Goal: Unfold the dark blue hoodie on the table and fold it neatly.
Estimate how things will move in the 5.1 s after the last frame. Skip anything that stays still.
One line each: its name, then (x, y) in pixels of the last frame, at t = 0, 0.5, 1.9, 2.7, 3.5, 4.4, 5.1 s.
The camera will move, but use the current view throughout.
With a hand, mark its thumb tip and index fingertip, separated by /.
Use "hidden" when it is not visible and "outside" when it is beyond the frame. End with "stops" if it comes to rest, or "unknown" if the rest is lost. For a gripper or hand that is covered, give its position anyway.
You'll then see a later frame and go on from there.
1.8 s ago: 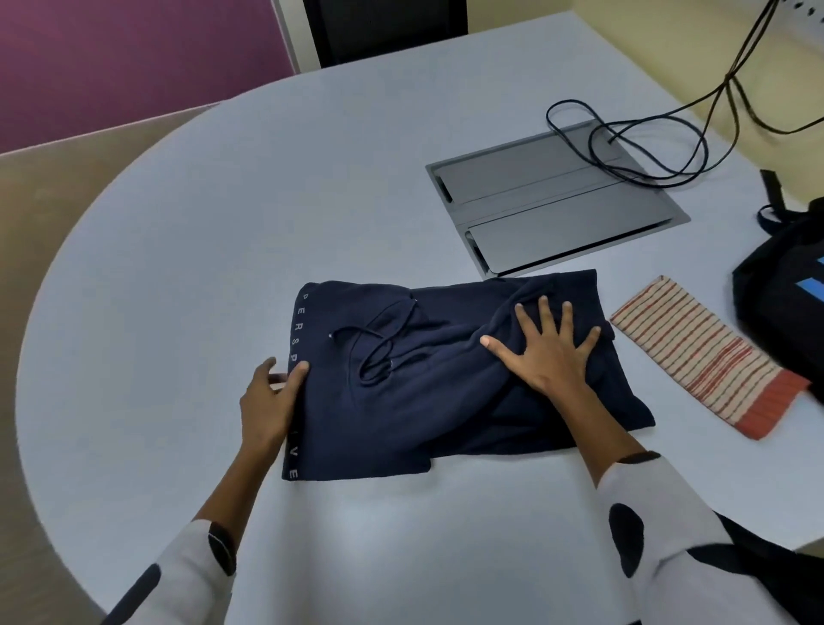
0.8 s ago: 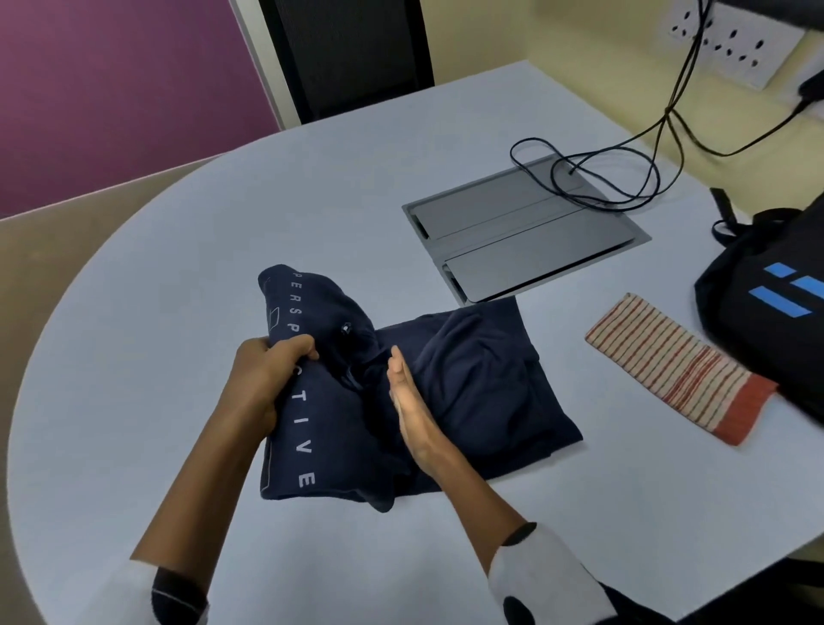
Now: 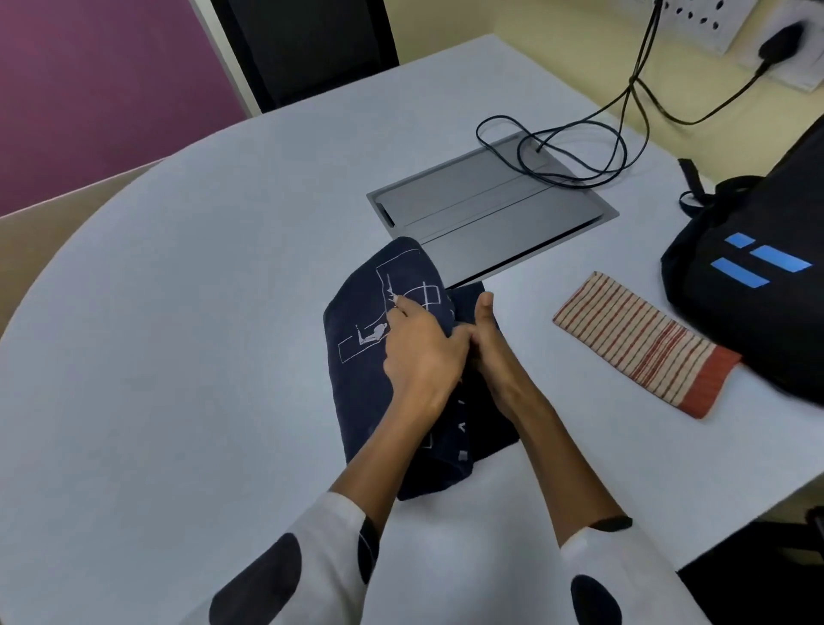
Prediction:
dark blue hoodie: (406, 367) (436, 364) (364, 399) (347, 408) (350, 411) (355, 401) (357, 404)
left hand: (460, 321)/(402, 299) (466, 414)/(439, 354) (218, 397)/(228, 400) (303, 506)/(273, 499) (291, 453)/(272, 407) (326, 466)/(329, 424) (320, 469)/(273, 407)
right hand: (480, 291)/(425, 323) (486, 326)/(483, 328) (215, 456)/(210, 405) (325, 518)/(331, 459) (336, 457)/(305, 407) (358, 458)/(335, 426) (303, 346)/(313, 354)

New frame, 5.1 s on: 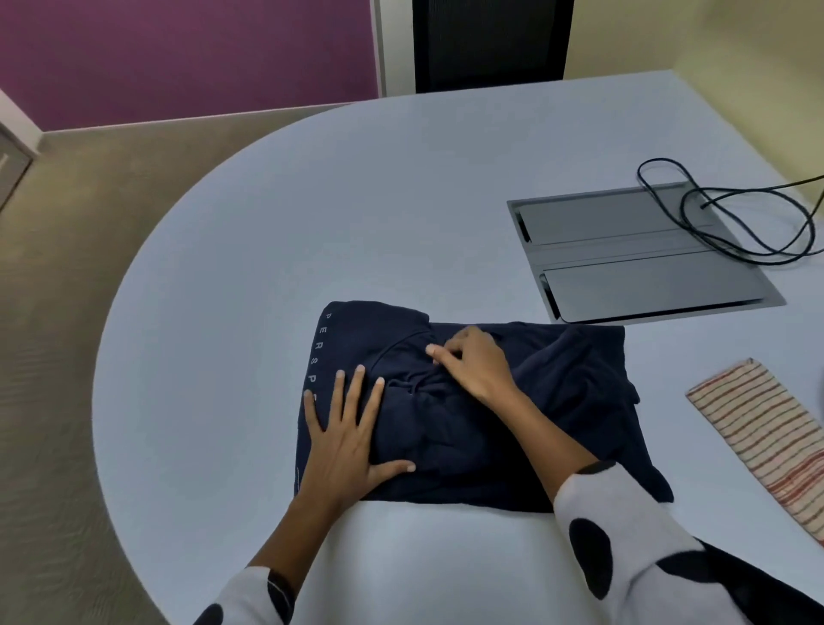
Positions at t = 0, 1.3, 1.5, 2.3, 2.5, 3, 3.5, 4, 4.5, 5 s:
dark blue hoodie: (470, 412) (471, 411) (471, 412) (468, 412) (480, 411) (468, 410) (537, 417) (590, 400) (596, 413) (594, 411)
left hand: (422, 464)/(385, 385) (422, 381)/(404, 335) (469, 401)/(435, 345) (446, 420)/(450, 387) (344, 392)/(331, 359) (361, 387)/(356, 386) (535, 353)/(476, 293) (691, 436)/(666, 338) (638, 459)/(601, 356) (628, 468)/(576, 350)
right hand: (433, 337)/(435, 346) (498, 357)/(503, 350) (455, 311)/(452, 312) (459, 323)/(464, 331) (453, 372)/(485, 329) (476, 403)/(500, 355) (589, 348)/(553, 351) (682, 357)/(633, 364) (648, 391)/(650, 403) (583, 348)/(597, 319)

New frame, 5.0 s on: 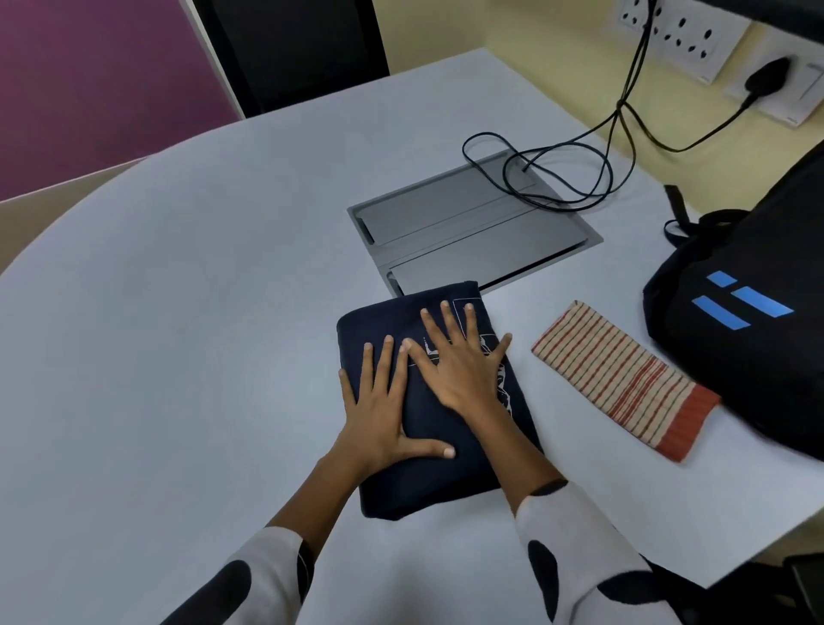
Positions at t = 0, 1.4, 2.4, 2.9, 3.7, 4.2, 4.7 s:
dark blue hoodie: (431, 399) (429, 400) (339, 439) (332, 453) (314, 468) (321, 460) (365, 438)
left hand: (455, 449)/(403, 345) (430, 454)/(382, 360) (237, 424)/(215, 429) (212, 419)/(217, 426) (287, 477)/(235, 412) (349, 559)/(262, 465) (345, 539)/(318, 405)
right hand: (409, 341)/(428, 306) (454, 401)/(472, 395) (291, 609)/(280, 509) (280, 457)/(297, 383) (289, 477)/(281, 424) (289, 420)/(307, 362) (406, 468)/(446, 407)

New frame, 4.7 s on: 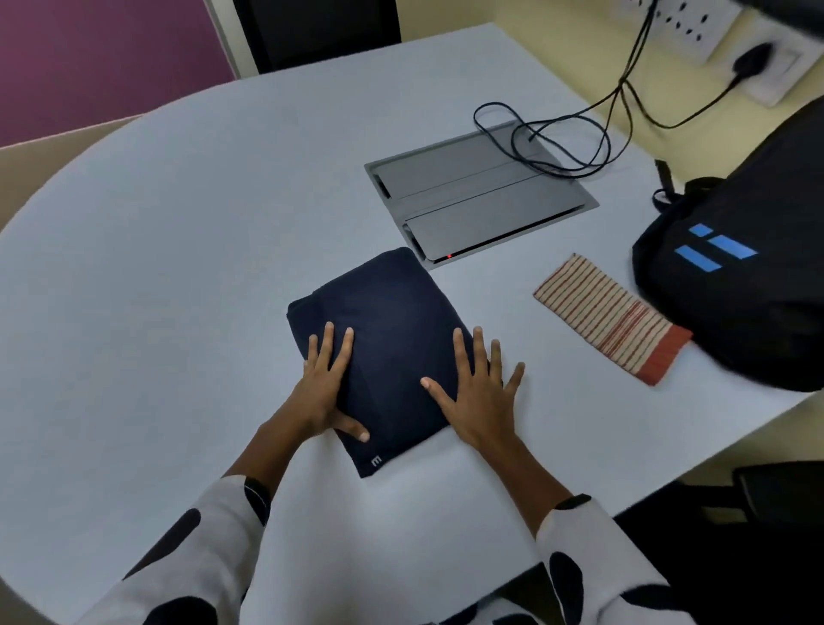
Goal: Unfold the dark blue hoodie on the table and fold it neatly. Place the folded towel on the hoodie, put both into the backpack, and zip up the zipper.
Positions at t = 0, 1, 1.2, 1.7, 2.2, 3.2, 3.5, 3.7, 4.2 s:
dark blue hoodie: (386, 358) (426, 358) (426, 358) (426, 358) (426, 360) (566, 373) (587, 379) (586, 380) (606, 368)
red and cream striped towel: (612, 317) (587, 315) (560, 319) (424, 323) (412, 347) (567, 356) (600, 361) (623, 367) (618, 359)
black backpack with blue logo: (740, 258) (740, 258) (740, 258) (740, 258) (740, 258) (740, 258) (740, 258) (740, 258) outside
left hand: (371, 439)/(345, 328) (388, 428)/(382, 317) (386, 428)/(381, 318) (382, 401)/(363, 322) (396, 365)/(380, 306) (560, 367)/(552, 320) (593, 368)/(579, 332) (631, 312)/(610, 297) outside
right hand: (426, 377)/(457, 334) (586, 328)/(583, 306) (564, 317)/(562, 297) (394, 341)/(403, 299) (379, 364)/(408, 317) (556, 379)/(576, 323) (600, 347)/(598, 319) (675, 256)/(681, 248) outside

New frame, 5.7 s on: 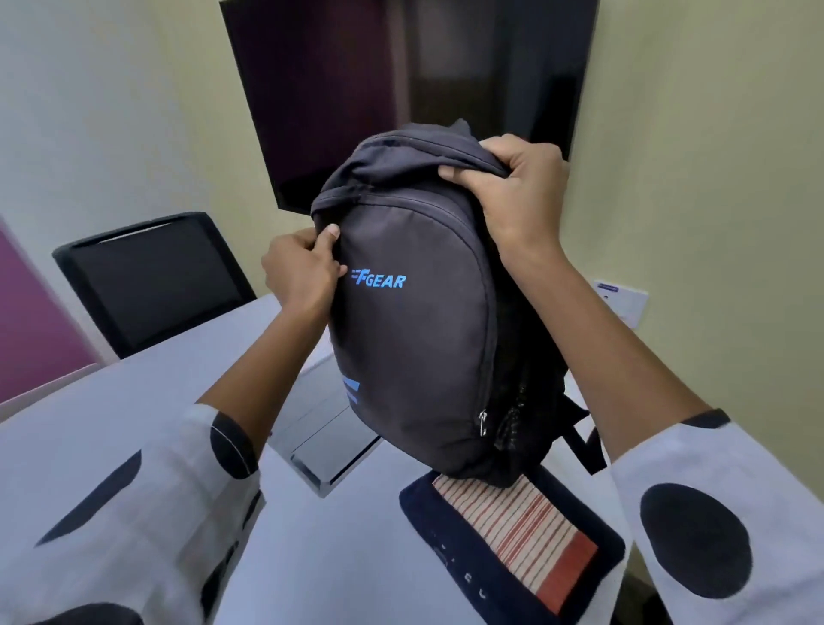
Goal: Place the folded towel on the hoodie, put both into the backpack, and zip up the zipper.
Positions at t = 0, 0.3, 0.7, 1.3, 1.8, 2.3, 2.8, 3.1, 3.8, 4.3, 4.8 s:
black backpack with blue logo: (438, 303) (237, 475) outside outside (193, 612) outside (193, 621) (193, 621) outside outside outside
left hand: (320, 225)/(326, 254) (157, 334)/(161, 364) (22, 487)/(34, 517) outside outside outside outside outside outside outside outside
right hand: (427, 171)/(439, 165) (228, 342)/(248, 345) (13, 559)/(39, 573) outside/(125, 577) outside outside outside outside outside outside (95, 481)/(96, 493)

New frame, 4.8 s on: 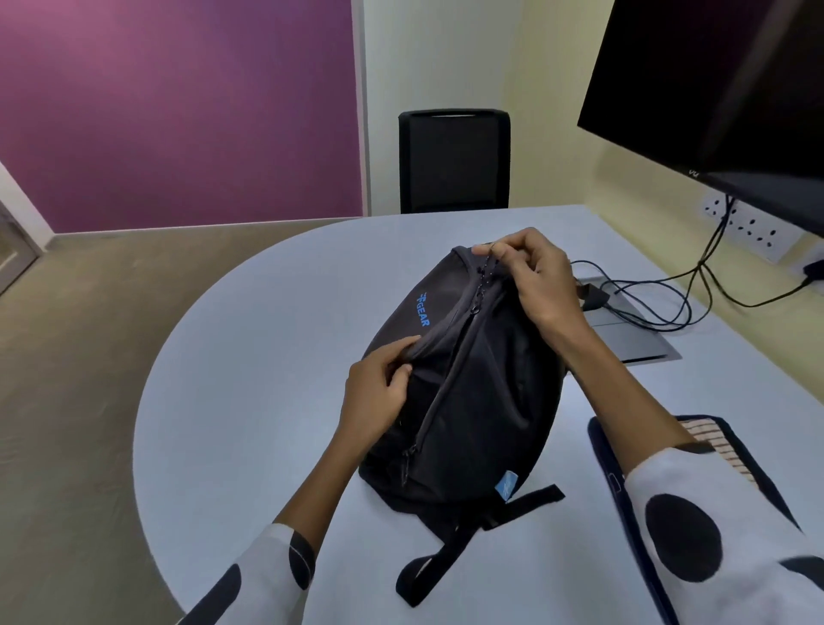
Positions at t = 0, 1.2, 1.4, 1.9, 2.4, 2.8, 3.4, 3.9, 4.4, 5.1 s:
black backpack with blue logo: (463, 380) (442, 388) (441, 401) (423, 428) (429, 430) (401, 430) (396, 403) (362, 304) (406, 320) (421, 356)
left hand: (421, 361)/(425, 331) (469, 317)/(443, 272) (529, 345)/(497, 324) (451, 361)/(440, 384) (444, 349)/(440, 371) (398, 352)/(405, 368) (356, 288)/(350, 321) (359, 164)/(349, 186) (457, 272)/(454, 291) (397, 296)/(393, 303)
right hand: (492, 248)/(489, 256) (537, 240)/(532, 251) (547, 254)/(545, 265) (531, 337)/(523, 343) (514, 333)/(488, 345) (483, 367)/(488, 374) (500, 362)/(496, 377) (438, 311)/(417, 343) (481, 306)/(464, 317) (448, 407)/(437, 339)

